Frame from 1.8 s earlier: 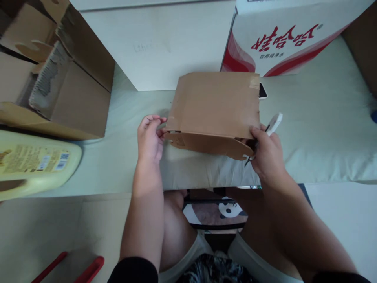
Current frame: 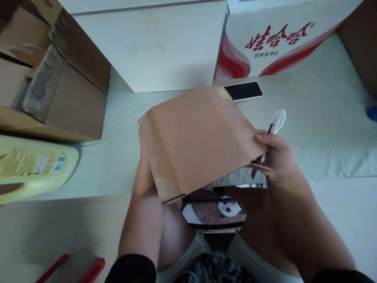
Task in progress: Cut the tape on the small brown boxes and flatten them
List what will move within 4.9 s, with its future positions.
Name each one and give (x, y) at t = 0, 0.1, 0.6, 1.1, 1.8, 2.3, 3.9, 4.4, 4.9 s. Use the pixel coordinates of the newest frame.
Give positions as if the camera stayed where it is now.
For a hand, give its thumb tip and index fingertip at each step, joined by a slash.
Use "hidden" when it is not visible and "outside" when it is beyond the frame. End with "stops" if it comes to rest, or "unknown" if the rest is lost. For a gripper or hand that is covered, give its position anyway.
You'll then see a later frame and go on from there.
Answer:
small brown cardboard box: hidden hidden (192, 143) (207, 143) (181, 99) (194, 109) hidden hidden hidden
small brown cardboard box: (52, 94) (52, 94) (52, 94) (52, 94) (52, 94) (52, 94) (52, 94) (52, 94) (85, 97)
white utility knife: hidden hidden (265, 146) (268, 138) (287, 130) (266, 137) (311, 112) (108, 109) (86, 106)

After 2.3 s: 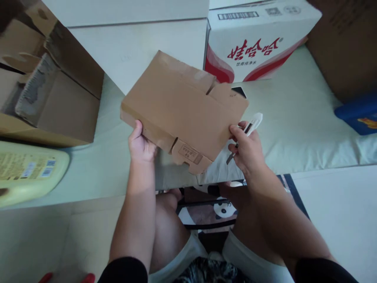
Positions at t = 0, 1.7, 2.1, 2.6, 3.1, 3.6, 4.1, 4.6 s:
small brown cardboard box: (47, 102) (47, 102) (47, 102) (78, 104) (202, 136) (189, 146) (180, 144) (187, 108)
white utility knife: (246, 134) (282, 112) (101, 112) (79, 110) (151, 132) (238, 158) (246, 146) (228, 154)
left hand: (137, 116)/(144, 114) (123, 125)/(132, 131) (60, 147)/(73, 152) (17, 173)/(41, 175) (80, 123)/(119, 119) (160, 116)/(151, 104) (146, 118)/(151, 115) (151, 121)/(161, 130)
right hand: (228, 127)/(237, 125) (261, 107)/(257, 115) (106, 128)/(90, 117) (91, 119)/(82, 116) unknown

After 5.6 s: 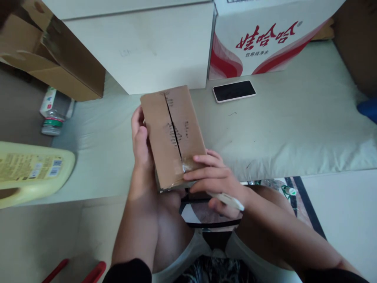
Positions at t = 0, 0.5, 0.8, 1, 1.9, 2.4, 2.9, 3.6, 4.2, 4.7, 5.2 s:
small brown cardboard box: (174, 138) (184, 135) (190, 132) (190, 132) (193, 132) (193, 132) (193, 132) (196, 114) (194, 115) (193, 116) (190, 118)
white utility knife: (225, 199) (271, 170) (251, 180) (241, 177) (234, 188) (233, 190) (268, 186) (243, 143) (242, 139) (243, 141) (231, 142)
left hand: (145, 130)/(144, 108) (165, 129)/(162, 115) (169, 130)/(165, 114) (169, 128)/(166, 113) (169, 129)/(168, 115) unknown
right hand: (209, 207)/(193, 193) (304, 168)/(248, 162) (260, 190)/(228, 170) (225, 172)/(217, 164) (217, 171)/(210, 172) (220, 174)/(213, 177) (257, 173)/(245, 170) (230, 138)/(228, 135) (224, 140)/(229, 131) (228, 137)/(232, 134) (212, 154)/(227, 136)

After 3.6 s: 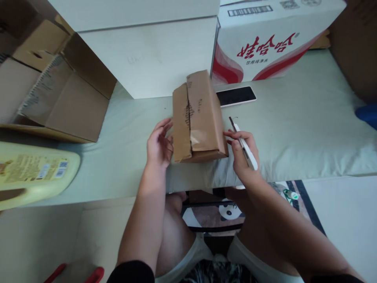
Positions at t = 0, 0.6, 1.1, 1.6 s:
white utility knife: (244, 145) (243, 142) (245, 144) (233, 145)
left hand: (163, 126)/(165, 120) (173, 133)/(172, 123) (158, 128)/(165, 126) (162, 125)/(162, 121)
right hand: (232, 141)/(230, 138) (226, 143)/(231, 134) (230, 140)/(233, 137) (215, 156)/(229, 139)

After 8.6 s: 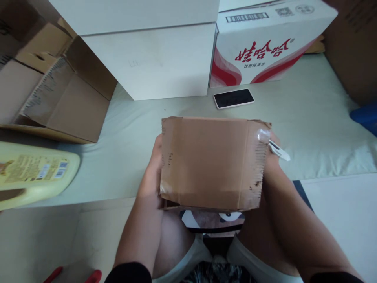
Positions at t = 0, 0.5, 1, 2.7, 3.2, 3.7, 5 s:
small brown cardboard box: (56, 101) (56, 101) (56, 101) (56, 101) (56, 101) (56, 101) (31, 122)
white utility knife: hidden hidden (265, 141) hidden (208, 155) stops

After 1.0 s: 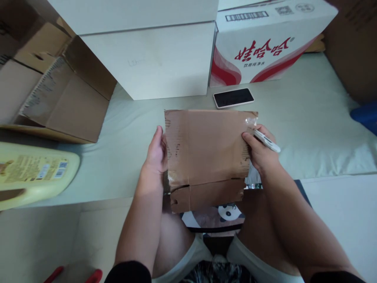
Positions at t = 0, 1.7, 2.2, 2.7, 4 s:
small brown cardboard box: (56, 101) (56, 101) (56, 101) (56, 101) (31, 122)
white utility knife: (265, 141) hidden (208, 155) stops

